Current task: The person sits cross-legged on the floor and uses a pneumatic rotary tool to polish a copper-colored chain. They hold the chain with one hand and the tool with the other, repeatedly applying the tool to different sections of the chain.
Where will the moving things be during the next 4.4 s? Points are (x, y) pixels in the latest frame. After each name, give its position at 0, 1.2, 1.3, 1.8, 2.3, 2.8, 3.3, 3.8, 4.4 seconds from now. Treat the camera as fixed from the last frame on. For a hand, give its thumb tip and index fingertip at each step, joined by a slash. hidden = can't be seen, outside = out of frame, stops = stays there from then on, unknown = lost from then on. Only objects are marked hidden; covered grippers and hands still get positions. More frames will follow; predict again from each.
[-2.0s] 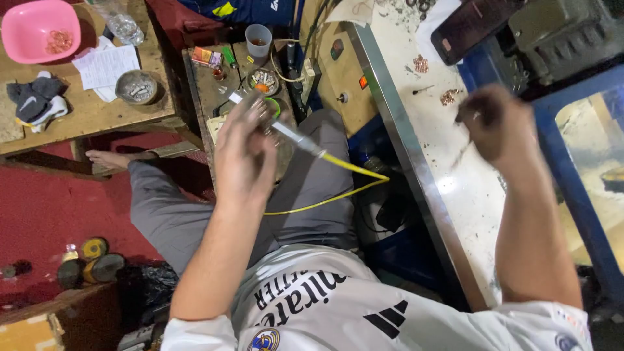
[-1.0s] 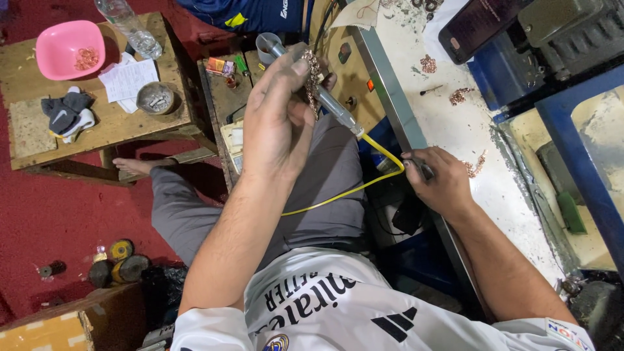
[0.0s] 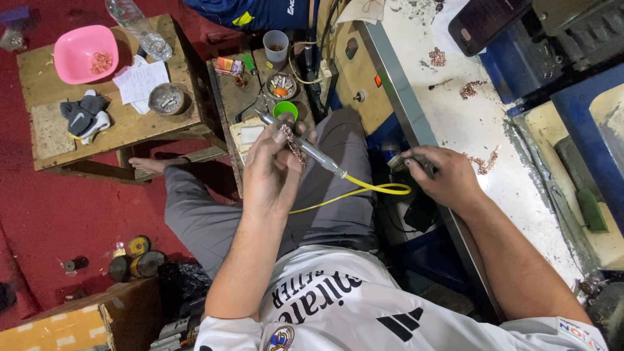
silver pneumatic rotary tool with yellow hose: (303, 145) (304, 153) (304, 154) (305, 157) (302, 160) (302, 167) stops
copper-colored chain: (293, 143) (293, 152) (294, 153) (293, 155) (291, 158) (292, 167) stops
left hand: (283, 132)/(289, 113) (282, 141)/(289, 124) (282, 144)/(288, 127) (282, 145)/(288, 129) (280, 149)/(286, 135) (281, 157)/(286, 143) (283, 162)/(288, 148) stops

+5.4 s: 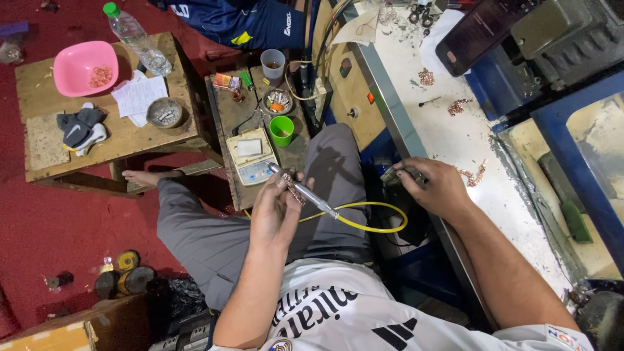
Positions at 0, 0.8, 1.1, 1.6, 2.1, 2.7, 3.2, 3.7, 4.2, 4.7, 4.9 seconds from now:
silver pneumatic rotary tool with yellow hose: (303, 190) (303, 190) (303, 190) (301, 191) (274, 198) (288, 228) (356, 240) (337, 254) (331, 256) (320, 253) (320, 252)
copper-colored chain: (293, 189) (294, 190) (294, 190) (291, 191) (260, 199) (276, 239) (266, 259) (265, 265) (273, 256) stops
left hand: (284, 183)/(288, 173) (283, 182)/(285, 173) (283, 183)/(286, 172) (282, 183)/(285, 174) (249, 198)/(251, 175) (275, 243)/(276, 229) (259, 260)/(263, 255) (258, 269)/(262, 261) (265, 260)/(269, 257) stops
right hand: (395, 173)/(397, 163) (397, 173)/(399, 165) (396, 174)/(400, 165) (398, 175)/(401, 167) (312, 229)/(315, 197) (299, 239)/(299, 225) (348, 230)/(357, 227) (297, 258)/(296, 255) (290, 271)/(289, 257) (277, 262)/(279, 255) (276, 258)/(277, 255)

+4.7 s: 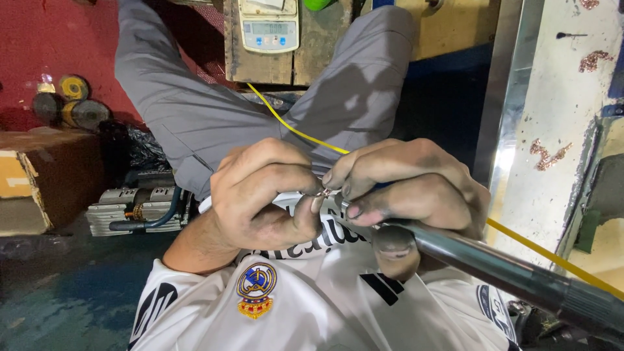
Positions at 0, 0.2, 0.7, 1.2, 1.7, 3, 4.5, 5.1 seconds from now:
silver pneumatic rotary tool with yellow hose: (478, 261) (474, 259) (467, 256) (467, 255) (471, 257) (473, 256) (411, 185) (411, 189)
right hand: (377, 240)/(358, 210) (372, 229)/(355, 209) (375, 223)/(353, 210) (361, 219)/(357, 211) (367, 224)/(355, 215) (366, 224)/(355, 204) (337, 179)/(379, 162) (338, 187)/(383, 162)

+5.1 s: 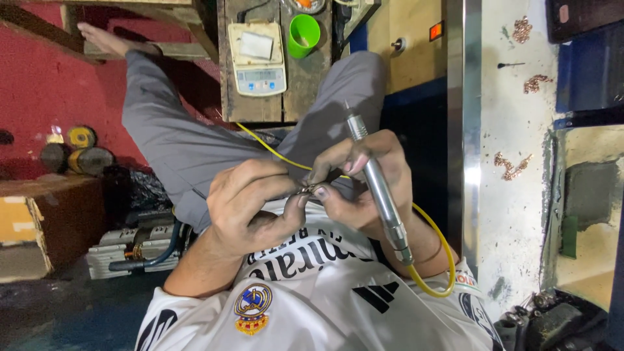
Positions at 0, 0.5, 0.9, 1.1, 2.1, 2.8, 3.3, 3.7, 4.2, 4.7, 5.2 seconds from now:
silver pneumatic rotary tool with yellow hose: (378, 187) (374, 193) (376, 193) (378, 194) (372, 206) (364, 204) (394, 220) (413, 249) (411, 256) (413, 260) (401, 257)
copper-colored chain: (307, 187) (307, 194) (309, 193) (309, 193) (301, 199) (291, 198) (269, 208) (275, 211) (280, 213) (282, 215) (284, 216)
left hand: (301, 192)/(297, 186) (302, 194)/(299, 193) (303, 192)/(301, 191) (303, 191)/(300, 189) (305, 197)/(296, 195) (295, 196)/(289, 196) (276, 207)/(277, 201) (276, 211)/(276, 204) (278, 214)/(276, 207) (278, 214)/(278, 209) (278, 217)/(281, 210)
right hand: (320, 192)/(352, 166) (320, 197)/(348, 176) (322, 190)/(350, 176) (324, 192)/(352, 175) (314, 202)/(347, 195) (303, 203)/(336, 194) (385, 211)/(367, 205) (352, 255)/(335, 225) (331, 246)/(327, 233) (332, 238)/(319, 225) (330, 240)/(320, 232)

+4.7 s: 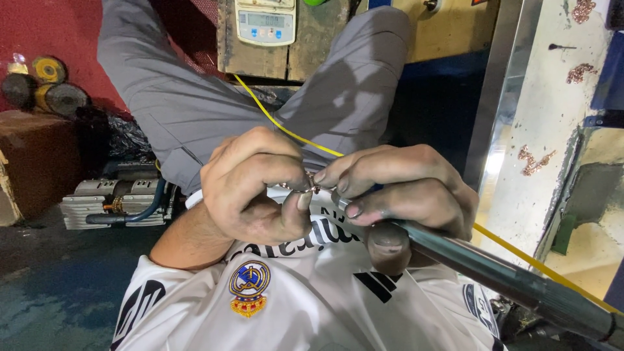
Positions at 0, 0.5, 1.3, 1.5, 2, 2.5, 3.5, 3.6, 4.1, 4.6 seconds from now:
silver pneumatic rotary tool with yellow hose: (468, 259) (466, 260) (468, 259) (469, 261) (471, 262) (470, 261) (400, 221) (401, 212) (380, 184) (295, 96)
copper-colored chain: (307, 187) (310, 189) (310, 191) (310, 191) (310, 191) (310, 192) (249, 187) (246, 185) (255, 169) (233, 108)
left hand: (304, 187)/(301, 179) (305, 190)/(304, 180) (306, 190)/(302, 182) (306, 191)/(304, 183) (307, 192)/(304, 183) (306, 192)/(303, 184) (252, 186)/(236, 173) (245, 185)/(227, 177) (249, 169)/(241, 158) (226, 112)/(240, 63)
right hand: (367, 221)/(351, 204) (374, 228)/(356, 214) (388, 236)/(358, 214) (365, 227)/(356, 214) (377, 230)/(359, 214) (383, 235)/(358, 215) (327, 208)/(335, 176) (354, 220)/(351, 169) (366, 187)/(329, 119) (268, 101)/outside

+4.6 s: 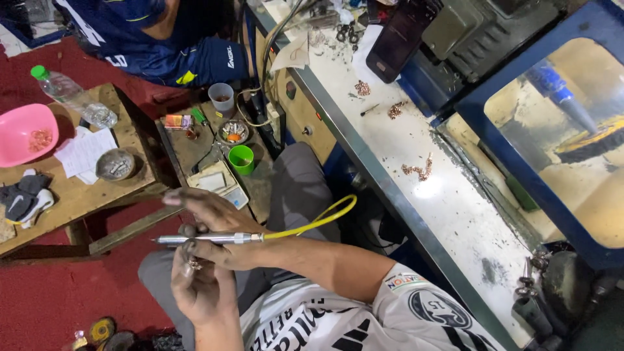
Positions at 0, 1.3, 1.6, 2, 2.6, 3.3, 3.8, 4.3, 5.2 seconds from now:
silver pneumatic rotary tool with yellow hose: (210, 238) (183, 253) (180, 257) (174, 258) (150, 266) (270, 246) (280, 292) (239, 306) (283, 306)
copper-colored chain: (194, 264) (183, 276) (182, 280) (176, 282) (169, 293) (221, 292) (200, 315) (202, 317) (205, 317)
copper-colored chain: (418, 170) (435, 188) (434, 178) stops
left hand: (190, 269)/(188, 239) (163, 283)/(165, 269) (160, 288)/(164, 273) (157, 285)/(160, 269) (132, 305)/(125, 278) (215, 292)/(215, 285) (190, 315)/(198, 308) (207, 314)/(209, 312) (207, 311)/(208, 312)
right hand: (193, 249)/(173, 202) (454, 170)/(441, 161) (444, 169)/(438, 161) (332, 260)/(326, 248) (213, 199)/(207, 166) (272, 262)/(274, 243) (251, 301)/(249, 284) (201, 324)/(211, 310) (237, 302)/(245, 310)

